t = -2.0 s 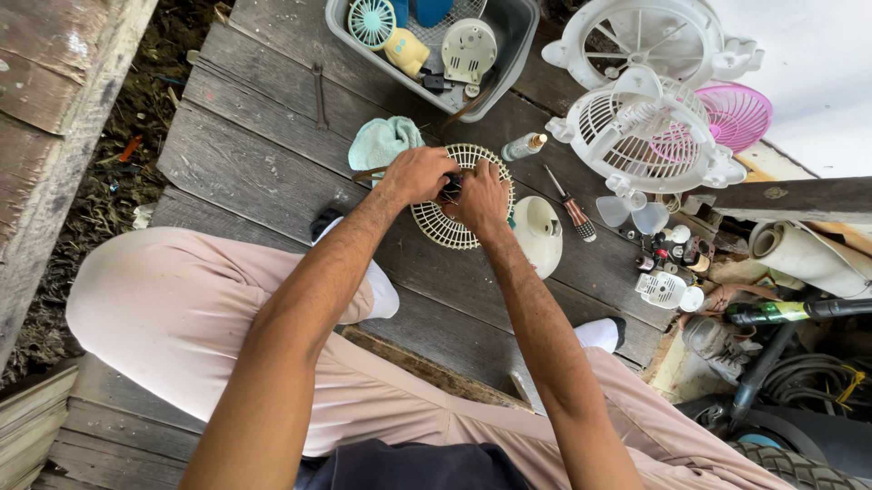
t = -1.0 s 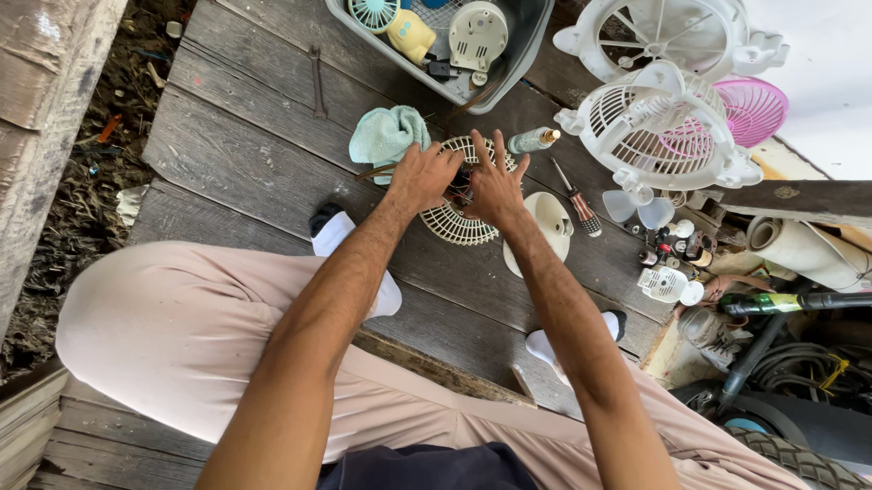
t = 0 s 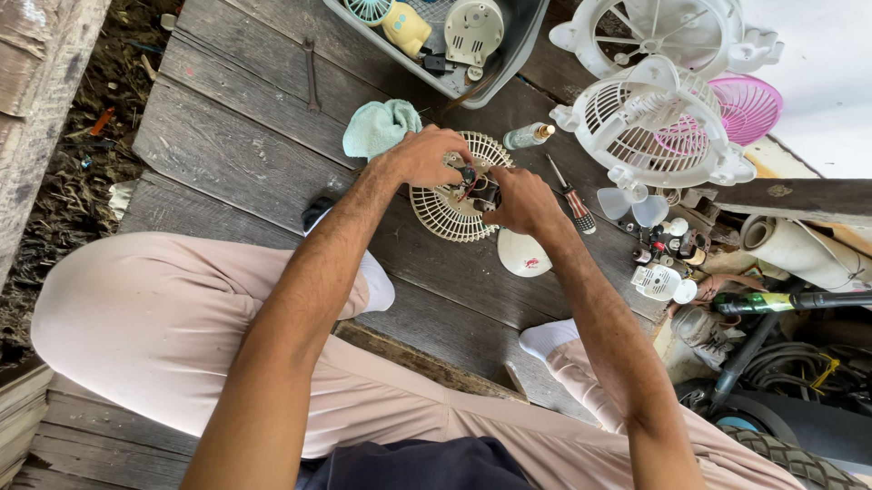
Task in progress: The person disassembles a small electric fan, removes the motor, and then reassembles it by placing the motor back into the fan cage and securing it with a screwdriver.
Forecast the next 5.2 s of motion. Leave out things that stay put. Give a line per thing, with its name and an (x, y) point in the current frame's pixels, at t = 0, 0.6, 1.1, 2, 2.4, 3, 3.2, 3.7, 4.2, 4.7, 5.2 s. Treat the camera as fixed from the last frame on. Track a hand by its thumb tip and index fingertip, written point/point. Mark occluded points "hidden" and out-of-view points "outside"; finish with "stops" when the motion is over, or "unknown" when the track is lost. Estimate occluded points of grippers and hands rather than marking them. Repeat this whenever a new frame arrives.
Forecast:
cream plastic fan cage with motor housing: (462, 186) (463, 177) (463, 170) (464, 162) (460, 161) (460, 158) (459, 158) (463, 158) stops
metal fan motor with wires: (480, 189) (492, 182) (487, 168) (480, 155) (479, 153) (468, 155) (465, 156) (466, 155) (463, 157) (458, 151) (456, 154)
left hand: (458, 185)/(468, 166) (463, 152)/(453, 146) (464, 134)/(451, 125) (447, 125)/(438, 121) (445, 120)/(438, 117) (433, 124)/(429, 115) (434, 126)/(428, 117) (436, 125)/(428, 115) (439, 134)/(432, 120) (445, 148)/(443, 124) (458, 170)/(454, 136)
right hand: (488, 223)/(494, 180) (487, 204)/(497, 168) (477, 185)/(490, 151) (484, 182)/(486, 132) (488, 178)/(486, 125) (474, 183)/(469, 133) (475, 182)/(467, 132) (477, 183)/(474, 133) (473, 184)/(470, 135) (476, 166)/(469, 135) (469, 181)/(469, 135)

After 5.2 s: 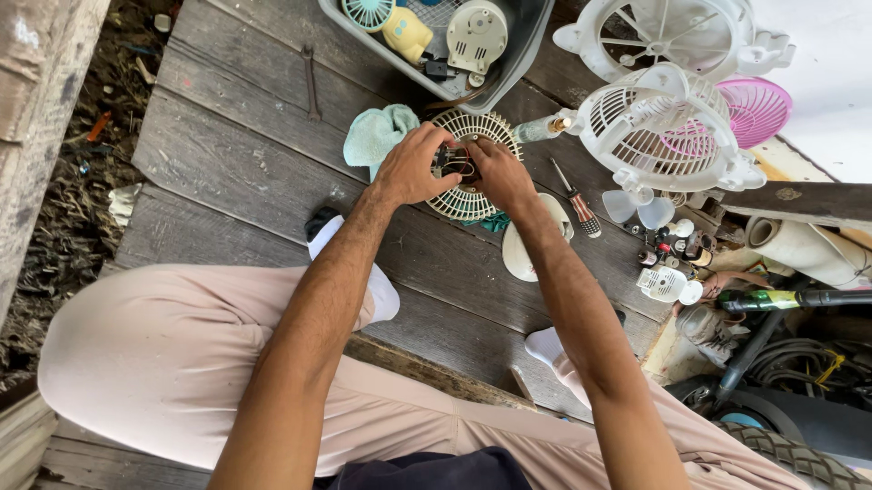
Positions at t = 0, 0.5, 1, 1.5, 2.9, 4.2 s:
cream plastic fan cage with motor housing: (469, 165) (466, 163) (481, 178) (572, 201) (794, 164) outside
metal fan motor with wires: (455, 162) (463, 167) (479, 182) (565, 226) (760, 229) outside
left hand: (458, 179)/(452, 145) (445, 194)/(460, 134) (467, 207)/(456, 139) (539, 199)/(512, 115) (652, 147)/(640, 142) (725, 155)/(730, 121)
right hand: (468, 187)/(468, 141) (474, 174)/(486, 157) (498, 184)/(489, 171) (610, 241)/(592, 204) outside (858, 382)/outside

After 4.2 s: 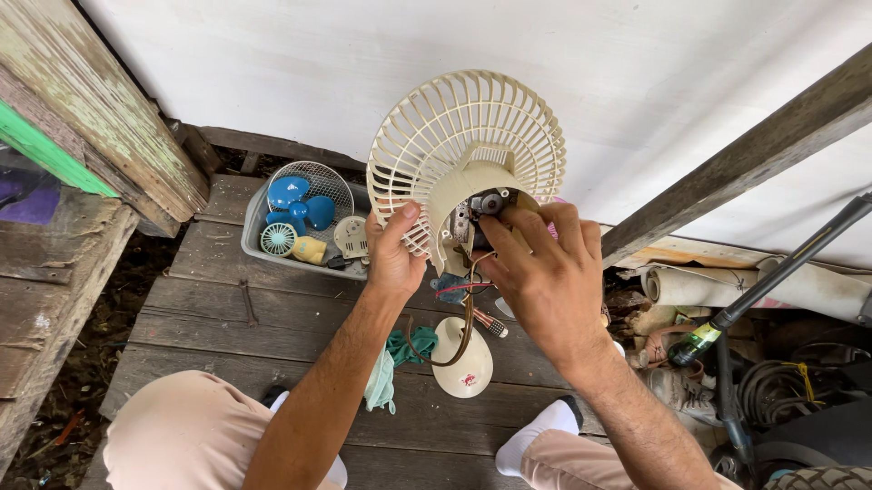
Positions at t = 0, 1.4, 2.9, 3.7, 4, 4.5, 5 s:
cream plastic fan cage with motor housing: (467, 166) (453, 153) (458, 149) (419, 97) (424, 103) (434, 109) (434, 104)
metal fan motor with wires: (486, 215) (474, 204) (481, 196) (452, 153) (455, 160) (455, 169) (454, 160)
left hand: (410, 207)/(411, 195) (397, 194)/(396, 179) (408, 193)/(408, 185) (373, 166)/(366, 137) (376, 165)/(366, 137) (379, 164)/(369, 135) (380, 162)/(378, 134)
right hand: (482, 260)/(489, 223) (471, 242)/(486, 208) (482, 232)/(489, 203) (466, 212)/(460, 226) (462, 214)/(455, 232) (466, 226)/(461, 248) (516, 213)/(520, 187)

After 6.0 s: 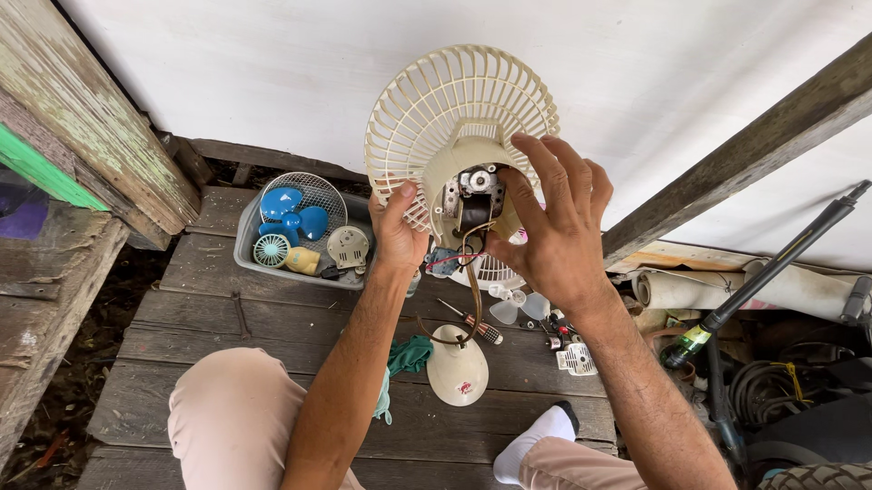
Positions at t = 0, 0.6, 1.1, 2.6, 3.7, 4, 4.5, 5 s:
cream plastic fan cage with motor housing: (463, 143) (466, 150) (468, 152) (445, 138) (458, 148) (465, 134) (512, 156) (485, 141)
metal fan motor with wires: (476, 199) (475, 203) (471, 202) (457, 196) (484, 205) (492, 190) (506, 164) (501, 179)
left hand: (408, 185)/(411, 162) (408, 187)/(408, 161) (406, 182)/(417, 164) (388, 184)/(393, 154) (414, 191)/(408, 168) (454, 198)/(437, 180) (524, 243)/(497, 263) (485, 209)/(466, 203)
right hand: (488, 252)/(503, 176) (486, 249)/(497, 182) (485, 254)/(495, 180) (470, 241)/(476, 170) (505, 201)/(555, 151) (536, 197)/(523, 179) (595, 196)/(534, 182) (541, 191)/(506, 203)

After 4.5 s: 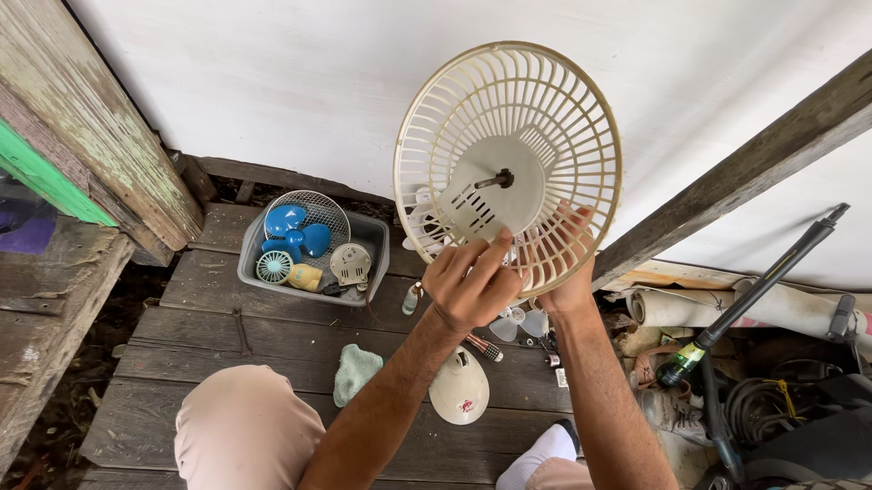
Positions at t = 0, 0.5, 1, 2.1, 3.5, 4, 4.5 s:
cream plastic fan cage with motor housing: (507, 170) (480, 156) (462, 152) (470, 166) (450, 159) (458, 163) (468, 165)
metal fan motor with wires: (501, 178) (497, 193) (492, 210) (506, 220) (586, 234) (620, 230) (623, 235)
left hand: (520, 255)/(494, 275) (481, 222)/(463, 217) (419, 206)/(415, 183) (441, 214)/(434, 194) (401, 192)/(398, 187) (408, 206)/(411, 196) (417, 212)/(417, 192)
right hand: (589, 209)/(529, 196) (536, 204)/(501, 216) (529, 227)/(524, 198) (496, 236)/(542, 199) (596, 266)/(578, 199) (659, 256)/(607, 201) (668, 259)/(603, 214)

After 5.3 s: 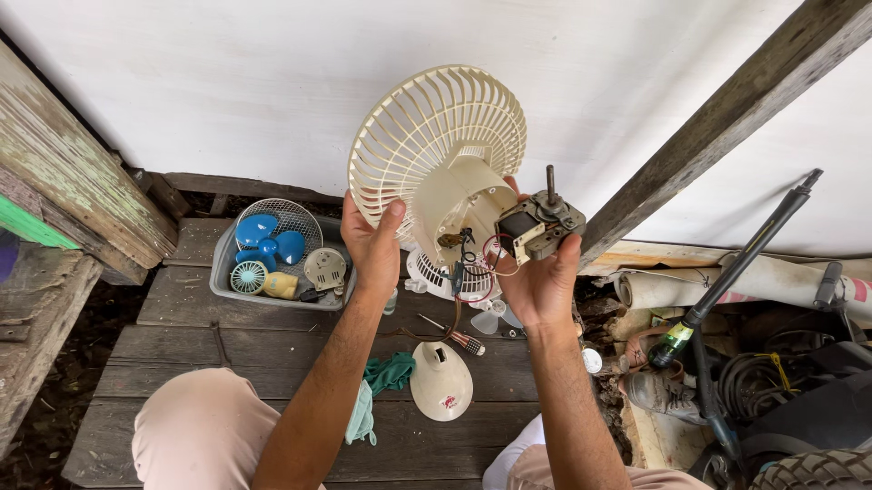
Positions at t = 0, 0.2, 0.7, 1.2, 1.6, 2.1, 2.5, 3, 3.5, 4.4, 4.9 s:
cream plastic fan cage with motor housing: (443, 163) (442, 158) (453, 135) (462, 123) (461, 128) (463, 102) (488, 101) (492, 116) (493, 109) (488, 101) (489, 101)
metal fan motor with wires: (541, 226) (528, 222) (533, 216) (542, 202) (541, 208) (534, 211) (531, 179) (527, 171) (530, 179) (506, 161) (502, 173)
left hand: (397, 204)/(381, 179) (404, 190)/(365, 165) (408, 184)/(364, 141) (453, 217)/(430, 152) (447, 201)/(352, 117) (461, 205)/(367, 140) (490, 210)/(397, 149) (498, 219)/(407, 168) (497, 222)/(404, 167) (487, 214)/(400, 155) (479, 221)/(396, 149)
right hand: (578, 243)/(523, 202) (564, 233)/(510, 203) (570, 223)/(513, 197) (584, 212)/(522, 197) (581, 217)/(523, 192) (515, 238)/(542, 201) (496, 199)/(560, 161) (488, 189)/(550, 156) (489, 194)/(555, 163) (525, 187)/(542, 155) (531, 201)/(546, 173)

